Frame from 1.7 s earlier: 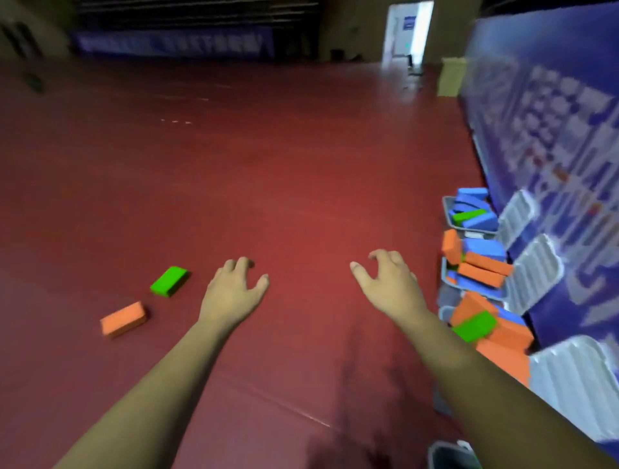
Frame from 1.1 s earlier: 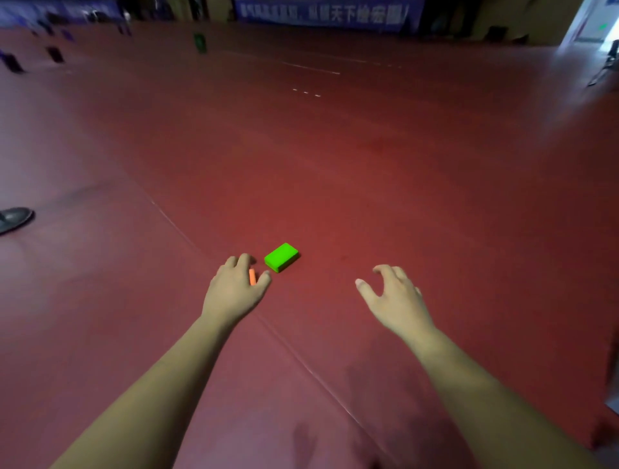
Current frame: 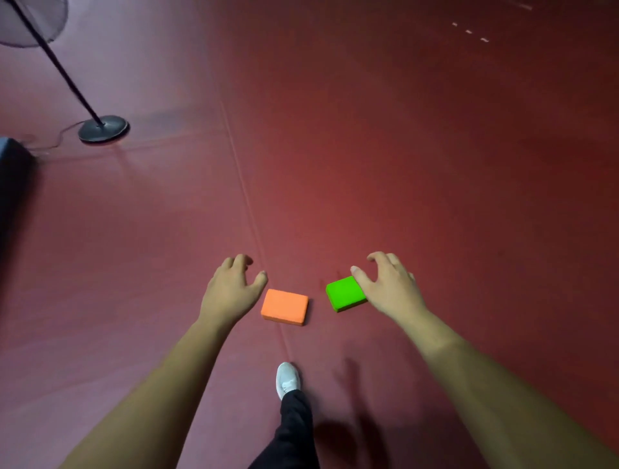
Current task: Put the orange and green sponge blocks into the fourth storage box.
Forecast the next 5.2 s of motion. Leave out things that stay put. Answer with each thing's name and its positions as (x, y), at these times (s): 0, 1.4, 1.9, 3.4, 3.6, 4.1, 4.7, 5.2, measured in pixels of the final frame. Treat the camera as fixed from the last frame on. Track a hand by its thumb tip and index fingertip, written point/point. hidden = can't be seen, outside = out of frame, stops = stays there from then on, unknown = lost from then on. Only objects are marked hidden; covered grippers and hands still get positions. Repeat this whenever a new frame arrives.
orange sponge block: (285, 307) (285, 300) (311, 270) (412, 63) (434, 11) (482, 22) (584, 303) outside
green sponge block: (346, 292) (346, 292) (346, 292) (452, 87) (487, 42) (527, 82) (572, 467) hidden
left hand: (262, 272)/(251, 263) (292, 306)/(294, 313) (314, 281)/(297, 278) (415, 67)/(387, 63) (435, 22)/(406, 12) (481, 51)/(475, 31) (589, 329)/outside unknown
right hand: (353, 269)/(368, 262) (300, 297)/(305, 296) (333, 279)/(338, 283) (448, 98)/(479, 86) (480, 58)/(523, 46) (523, 97)/(579, 96) (557, 465)/outside unknown

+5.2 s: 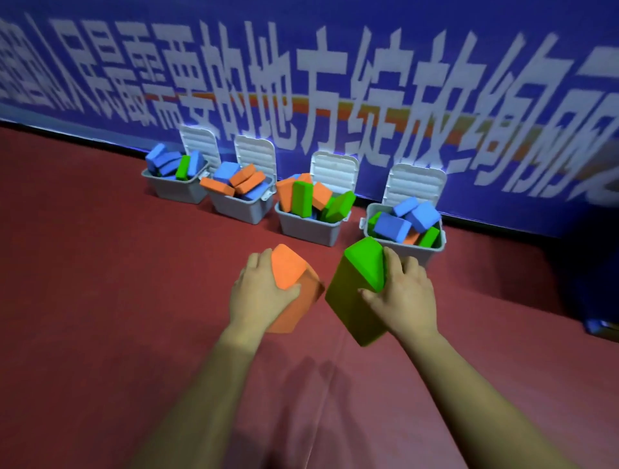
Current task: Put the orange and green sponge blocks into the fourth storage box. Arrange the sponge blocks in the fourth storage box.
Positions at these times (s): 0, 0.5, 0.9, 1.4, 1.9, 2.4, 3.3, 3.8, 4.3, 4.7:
orange sponge block: (294, 286) (381, 217) (419, 184) (417, 163) (404, 184) (400, 199) (400, 199) (397, 203) (393, 205) (389, 197)
green sponge block: (360, 290) (428, 227) (465, 193) (450, 161) (432, 181) (425, 200) stops
left hand: (300, 285)/(270, 249) (390, 200)/(381, 178) (430, 164)/(425, 147) (438, 145)/(421, 140) (408, 181)/(407, 169) (408, 186)/(402, 190) (406, 185)/(401, 189) (398, 188)/(394, 193) (389, 196)/(387, 207) (387, 193)/(386, 195)
right hand: (360, 295)/(387, 252) (429, 221)/(457, 201) (467, 185)/(494, 172) (456, 156)/(470, 151) (432, 186)/(437, 173) (425, 197)/(427, 205) (424, 191)/(425, 195) (407, 184)/(410, 186) (396, 191)/(407, 190) (398, 187)/(405, 186)

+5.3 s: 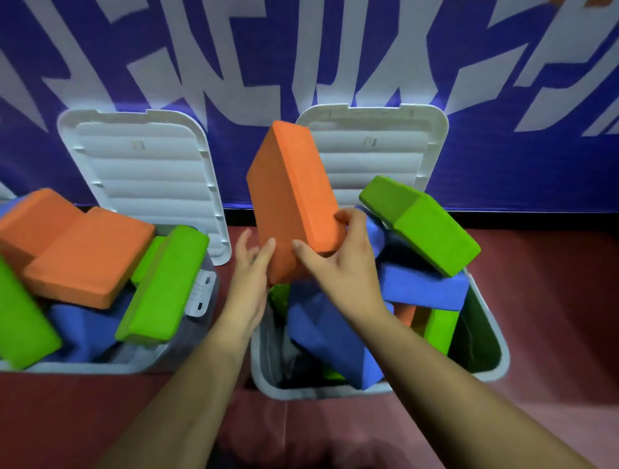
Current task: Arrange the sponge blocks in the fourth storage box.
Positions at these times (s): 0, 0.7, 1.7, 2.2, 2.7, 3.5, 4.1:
orange sponge block: (292, 198) (417, 180) (460, 298) (482, 301) stops
blue sponge block: (329, 338) (329, 338) (329, 338) (329, 338) (332, 330) (326, 290) (269, 261)
blue sponge block: (372, 232) (372, 232) (372, 232) (372, 232) (372, 232) (372, 232) (354, 271)
left hand: (275, 241)/(264, 230) (396, 235)/(372, 196) (441, 336)/(437, 283) (377, 284)/(379, 271) (319, 311)/(319, 299) (276, 257)/(290, 265) (256, 270)/(233, 261)
right hand: (296, 244)/(333, 216) (461, 230)/(474, 213) (480, 288)/(526, 282) (434, 277)/(450, 254) (347, 326)/(372, 292) (350, 287)/(390, 251) (334, 281)/(342, 290)

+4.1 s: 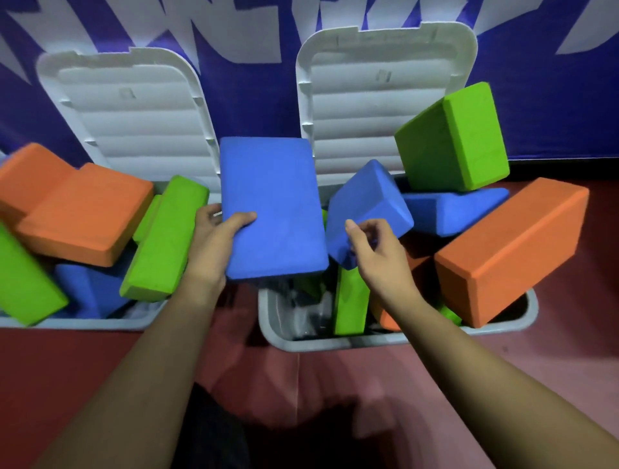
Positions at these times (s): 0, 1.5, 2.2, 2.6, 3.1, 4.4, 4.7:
blue sponge block: (273, 207) (224, 177) (254, 209) (251, 213) (255, 207) (295, 221) (315, 215)
blue sponge block: (368, 209) (262, 242) (215, 268) stops
green sponge block: (352, 301) (352, 301) (352, 301) (352, 301) (345, 278) hidden (350, 296)
left hand: (258, 216)/(233, 207) (185, 207)/(191, 203) (210, 212)/(211, 219) (260, 218)/(249, 198) (331, 260)/(323, 259) unknown
right hand: (345, 222)/(354, 235) (289, 246)/(304, 247) (321, 219)/(306, 233) (330, 224)/(329, 241) (352, 235)/(348, 241) (292, 257)/(306, 209) (321, 236)/(336, 197)

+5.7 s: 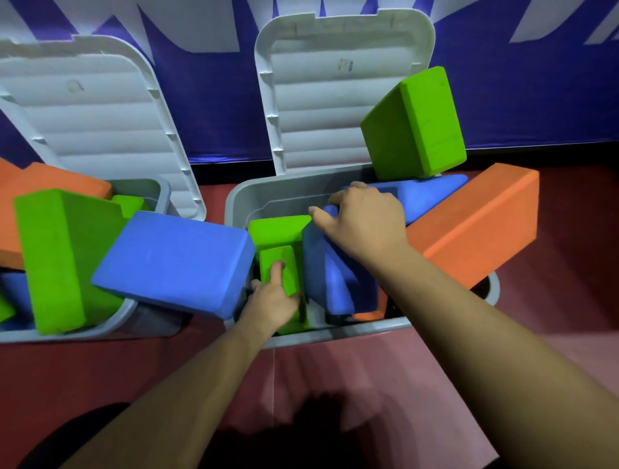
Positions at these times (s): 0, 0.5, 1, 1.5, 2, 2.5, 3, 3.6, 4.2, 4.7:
blue sponge block: (339, 266) (333, 283) (313, 286) (313, 287) (306, 288) (313, 289) stops
green sponge block: (282, 285) (282, 281) (277, 283) (274, 279) (265, 269) (269, 271) (269, 270) (269, 274) stops
green sponge block: (280, 233) (280, 233) (280, 233) (280, 233) (280, 233) (270, 223) (267, 206) (254, 215) (272, 196) (254, 207)
left hand: (298, 292)/(282, 263) (298, 304)/(286, 271) (289, 297)/(278, 268) (296, 302)/(282, 265) (297, 294)/(290, 261) (297, 303)/(297, 267) stops
right hand: (313, 208)/(338, 212) (301, 269)/(328, 236) (307, 269)/(327, 269) (314, 274)/(321, 277) (311, 255)/(322, 267) (289, 228)/(301, 198) (278, 216)/(309, 198) (263, 217)/(292, 210) (278, 184)/(311, 191) (247, 206)/(280, 203)

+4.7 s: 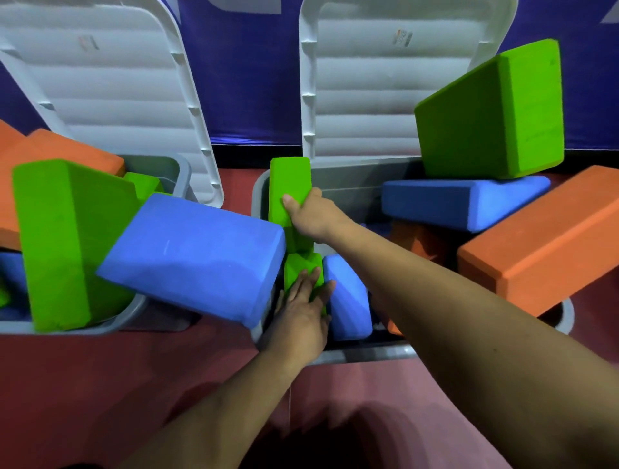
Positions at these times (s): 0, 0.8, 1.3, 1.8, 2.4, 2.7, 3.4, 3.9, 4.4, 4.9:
blue sponge block: (193, 259) (204, 259) (247, 166) (377, 168) (347, 162) (343, 174) (327, 217) (337, 218) stops
green sponge block: (304, 276) (305, 301) stops
green sponge block: (291, 198) (298, 199) (298, 199) (298, 199) (298, 199) (298, 199) (288, 191) (304, 210) stops
left hand: (327, 312)/(330, 275) (225, 243)/(181, 208) (235, 171)/(184, 136) (312, 236)/(298, 202) (295, 246)/(290, 210) (331, 261)/(293, 217) (317, 226)/(310, 202) (327, 225)/(314, 205) (319, 241)/(315, 214) (327, 225)/(322, 217)
right hand: (282, 196)/(317, 195) (270, 233)/(287, 267) (271, 156)/(318, 131) (377, 132)/(418, 89) (333, 119)/(363, 95) (327, 129)/(357, 105) (331, 224)/(336, 199) (346, 221)/(347, 204) (341, 244)/(354, 221) (400, 203)/(398, 207)

